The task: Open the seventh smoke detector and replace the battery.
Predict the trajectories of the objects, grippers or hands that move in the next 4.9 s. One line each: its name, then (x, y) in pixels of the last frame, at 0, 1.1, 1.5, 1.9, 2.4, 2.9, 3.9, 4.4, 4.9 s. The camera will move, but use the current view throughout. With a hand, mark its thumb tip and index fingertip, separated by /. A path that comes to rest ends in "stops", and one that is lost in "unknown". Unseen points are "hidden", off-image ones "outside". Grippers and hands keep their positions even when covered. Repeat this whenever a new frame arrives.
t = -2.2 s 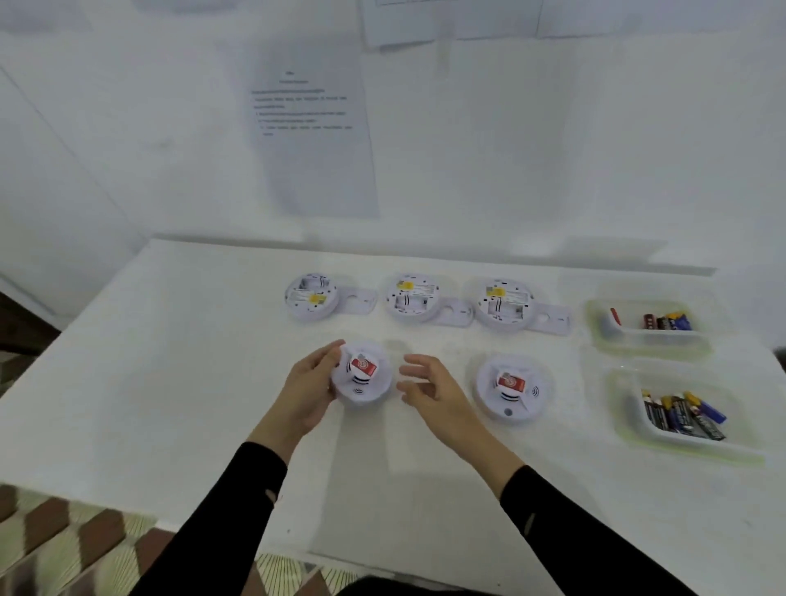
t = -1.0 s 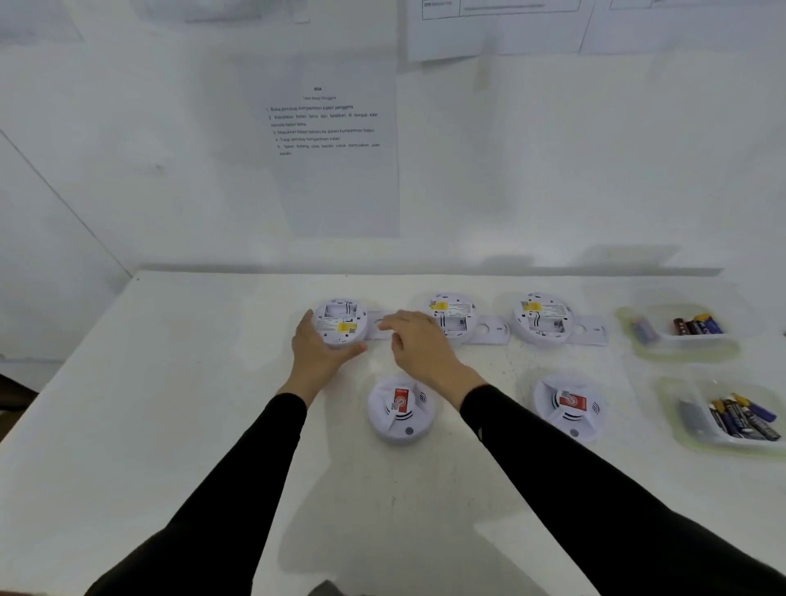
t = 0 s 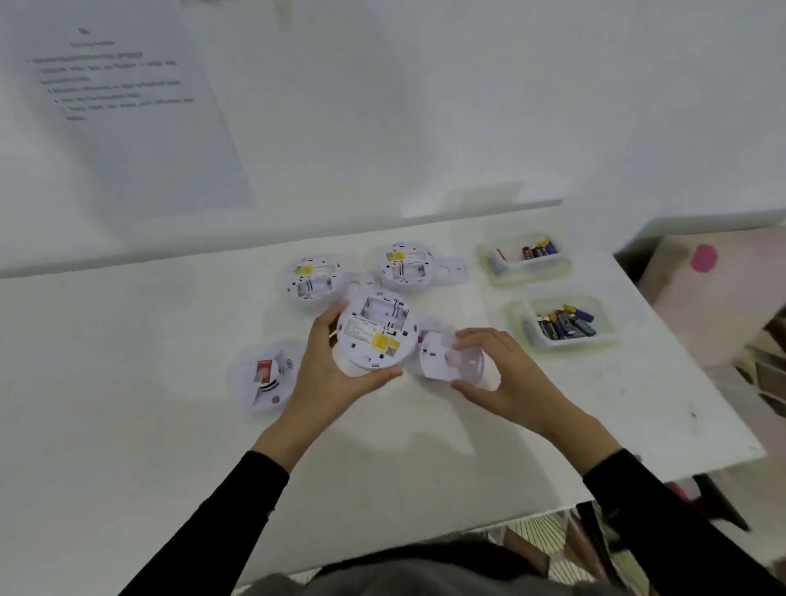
white round smoke detector: (377, 329) (500, 272) (501, 267) (502, 272) (516, 265) (510, 272) (504, 266) stops
white mounting plate: (447, 358) (524, 385) stops
red battery: hidden hidden hidden (534, 224) (527, 251) (522, 270) (510, 261) (500, 261) (506, 258)
red battery: hidden hidden hidden hidden hidden hidden hidden (540, 226) (519, 255)
left hand: (399, 375)/(351, 305) (527, 308)/(472, 253) (525, 306)/(475, 246) (521, 304)/(478, 248) (521, 246)/(499, 237) (488, 245)/(492, 234) (480, 239)/(484, 228) (472, 239)/(473, 231) (480, 239)/(482, 231)
right hand: (455, 385)/(455, 349) (502, 252)/(523, 254) (509, 243)/(513, 253) (555, 205)/(547, 200) (540, 235)/(531, 225) (527, 245)/(521, 242) (518, 254)/(532, 242) (552, 234)/(556, 224) (520, 272)/(531, 247)

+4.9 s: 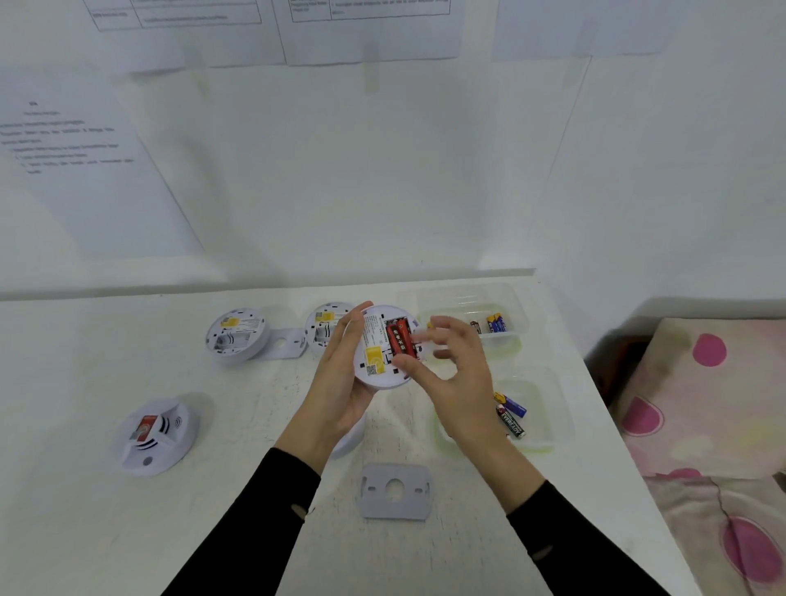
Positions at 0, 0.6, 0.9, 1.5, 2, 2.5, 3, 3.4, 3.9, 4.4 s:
white round smoke detector: (387, 347) (386, 349) (382, 350) (350, 372) (338, 381) (367, 393) (373, 385) (376, 366) (374, 360) (355, 358)
white mounting plate: (395, 490) (395, 490) (395, 490) (394, 492) (400, 472) (365, 399) (372, 381) (375, 363) (372, 360) (351, 359)
red battery: (407, 337) (405, 339) (401, 340) (370, 369) (359, 378) hidden hidden hidden hidden hidden
red battery: (397, 339) (394, 340) (390, 341) (358, 372) (349, 381) hidden hidden hidden hidden hidden
left hand: (364, 316)/(379, 305) (359, 320)/(375, 306) (356, 321)/(371, 308) (324, 347)/(342, 335) (286, 352)/(334, 342) (307, 343)/(365, 349) (363, 397)/(363, 348) (359, 374)/(361, 332) (340, 360)/(346, 337) (315, 351)/(329, 334)
right hand: (394, 359)/(413, 331) (391, 368)/(412, 338) (386, 368)/(413, 339) (388, 528)/(387, 466) (392, 502)/(402, 448) (370, 427)/(353, 371) (391, 343)/(389, 332) (387, 342)/(385, 348) (385, 345)/(381, 340) (373, 352)/(362, 335)

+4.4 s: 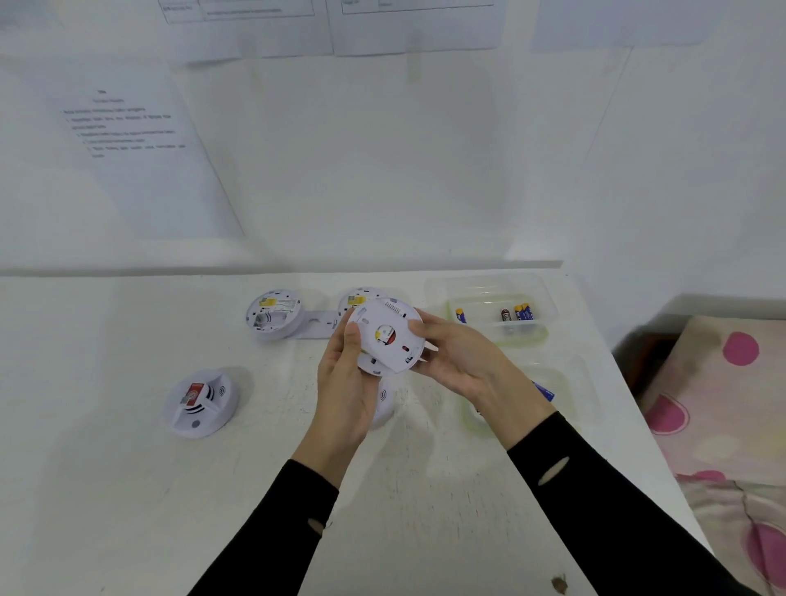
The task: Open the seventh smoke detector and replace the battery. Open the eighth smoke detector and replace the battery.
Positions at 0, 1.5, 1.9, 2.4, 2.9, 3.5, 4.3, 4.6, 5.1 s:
white round smoke detector: (387, 337) (194, 326) stops
white round smoke detector: (275, 313) (259, 310) (258, 294) (385, 296) (410, 303) (439, 295) (435, 292) (431, 290) (410, 282)
black battery: (506, 315) (506, 315) (506, 315) hidden hidden (444, 301) (437, 313) (430, 312) (415, 302)
left hand: (353, 325)/(364, 312) (168, 327)/(167, 341) (220, 292)/(225, 292) (354, 276)/(392, 286) (377, 285)/(412, 287) (407, 281)/(442, 282) (402, 280)/(436, 276) (397, 276)/(428, 274) (375, 269)/(406, 266)
right hand: (408, 328)/(396, 313) (241, 337)/(290, 286) (241, 332)/(290, 264) (426, 280)/(439, 261) (503, 315)/(509, 312) (455, 293)/(466, 296) (455, 297)/(456, 303) (443, 300)/(462, 307) (458, 310)/(467, 308)

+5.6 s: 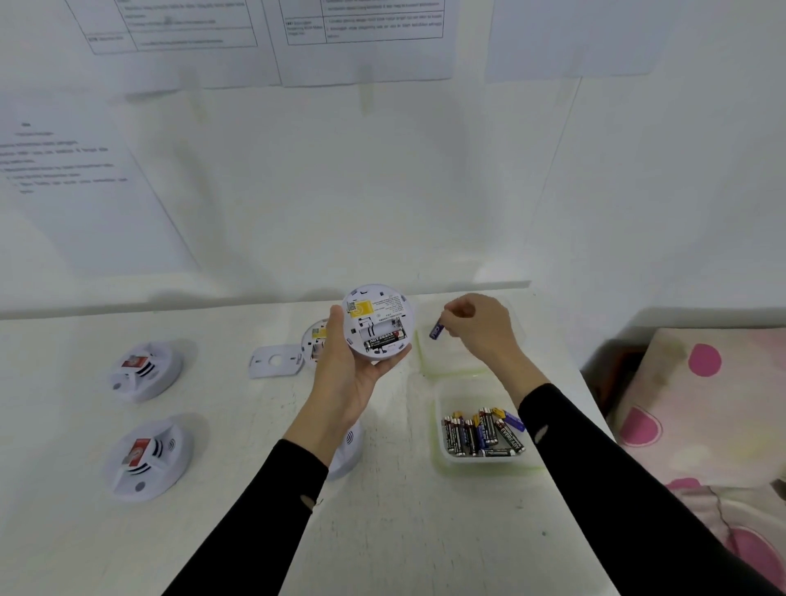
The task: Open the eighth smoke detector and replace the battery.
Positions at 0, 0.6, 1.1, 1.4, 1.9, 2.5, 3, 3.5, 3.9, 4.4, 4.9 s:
white round smoke detector: (377, 321) (390, 323) (393, 328) (393, 321) (387, 320) (397, 325) (402, 331) (278, 345) (163, 356) (153, 353) (153, 349)
white mounting plate: (276, 360) (276, 360) (276, 360) (276, 360) (276, 360) (276, 360) (276, 360) (272, 361) (268, 362) (151, 324) (133, 344)
black battery: (384, 339) (396, 342) (406, 345) (408, 338) hidden hidden hidden (282, 364) (167, 377) (151, 374) hidden
blue and yellow battery: (437, 328) (419, 331) (399, 334) (400, 327) (388, 337) (405, 339) (411, 337) (283, 352) (174, 365) (166, 362) hidden
left hand: (341, 307)/(374, 304) (355, 314)/(399, 323) (354, 315)/(395, 312) (350, 309)/(388, 304) (346, 310)/(394, 309) (354, 311)/(400, 313) (365, 317)/(402, 316) (231, 332)/(275, 322) (104, 346)/(158, 338) (96, 340)/(156, 333) (107, 342)/(159, 327)
right hand: (446, 314)/(447, 314) (379, 351)/(378, 345) (378, 345)/(416, 304) (372, 330)/(416, 293) (387, 335)/(379, 322) (376, 339)/(378, 326) (382, 346)/(398, 322) (330, 325)/(325, 320) (267, 373)/(269, 350) (142, 350)/(158, 306) (115, 372)/(129, 338)

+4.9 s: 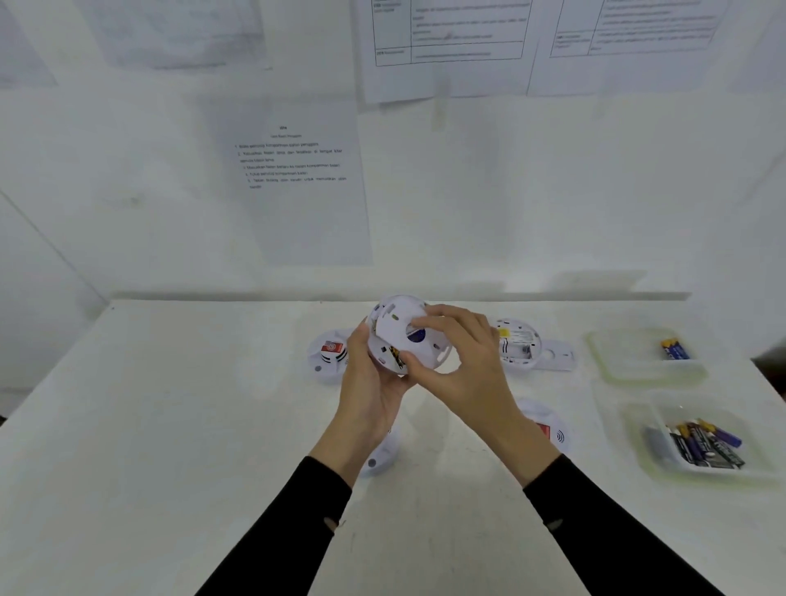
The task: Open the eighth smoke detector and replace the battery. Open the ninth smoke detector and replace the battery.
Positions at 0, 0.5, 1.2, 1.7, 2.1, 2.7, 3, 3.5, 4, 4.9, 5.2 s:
white round smoke detector: (403, 335) (406, 332) (401, 330) (402, 335) (428, 332) (426, 355) (427, 354) (426, 347) stops
white round smoke detector: (517, 345) (517, 345) (517, 345) (517, 345) (517, 345) (517, 345) (517, 345) (517, 345) (521, 337) (625, 341) (612, 335)
left hand: (371, 326)/(408, 316) (375, 316)/(395, 311) (375, 312)/(391, 306) (379, 308)/(399, 308) (359, 323)/(362, 316) (383, 348)/(391, 339) (399, 334)/(412, 339) (393, 355)/(407, 374) (466, 349)/(479, 352) (598, 321)/(618, 326) (588, 316)/(603, 318)
right hand: (404, 354)/(412, 324) (413, 326)/(422, 302) (425, 327)/(417, 317) (423, 345)/(422, 325) (440, 352)/(439, 332) (451, 395)/(434, 371) (445, 367)/(454, 356) (451, 306)/(445, 315) (505, 364)/(526, 308) (684, 338)/(668, 340) (696, 290)/(697, 289)

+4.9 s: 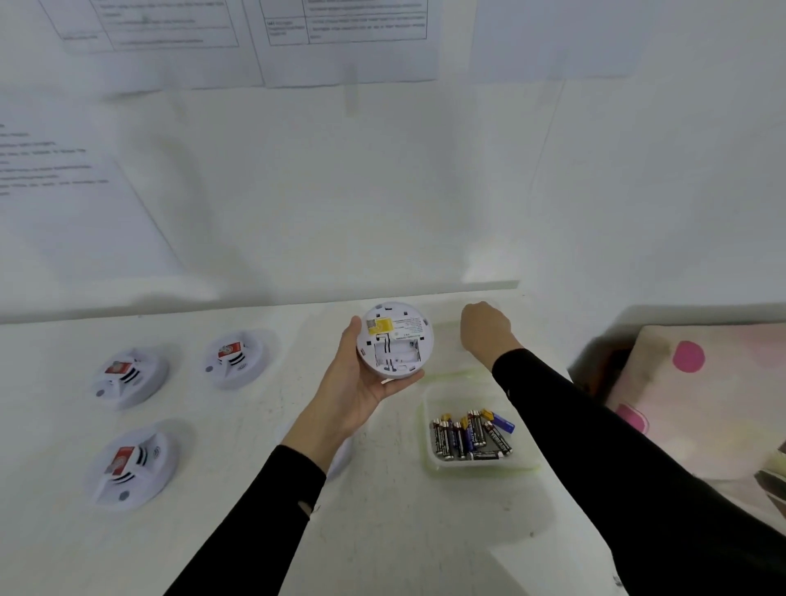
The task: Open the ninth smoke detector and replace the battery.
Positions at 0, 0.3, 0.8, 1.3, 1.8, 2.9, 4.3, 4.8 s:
white round smoke detector: (394, 339) (386, 334) (397, 322) (386, 317) (395, 322) (388, 327) (264, 343) (296, 332)
white mounting plate: hidden hidden hidden hidden hidden hidden (349, 359) (309, 322)
blue and yellow battery: hidden (450, 296) (398, 342) (391, 336) (398, 342) (384, 346) (272, 362) (295, 353)
blue and yellow battery: hidden hidden (484, 337) (484, 337) hidden (379, 332) (265, 351) hidden
left hand: (362, 321)/(396, 324) (355, 317)/(385, 316) (367, 309)/(396, 304) (356, 303)/(387, 300) (364, 308)/(392, 304) (372, 319)/(399, 312) (218, 334)/(262, 323) (261, 325)/(305, 313)
right hand: (481, 328)/(473, 331) (458, 283)/(459, 282) (413, 335)/(417, 334) (423, 330)/(414, 316) (478, 328)/(471, 328) (395, 331)/(386, 318) (353, 375)/(351, 341) (299, 351)/(314, 308)

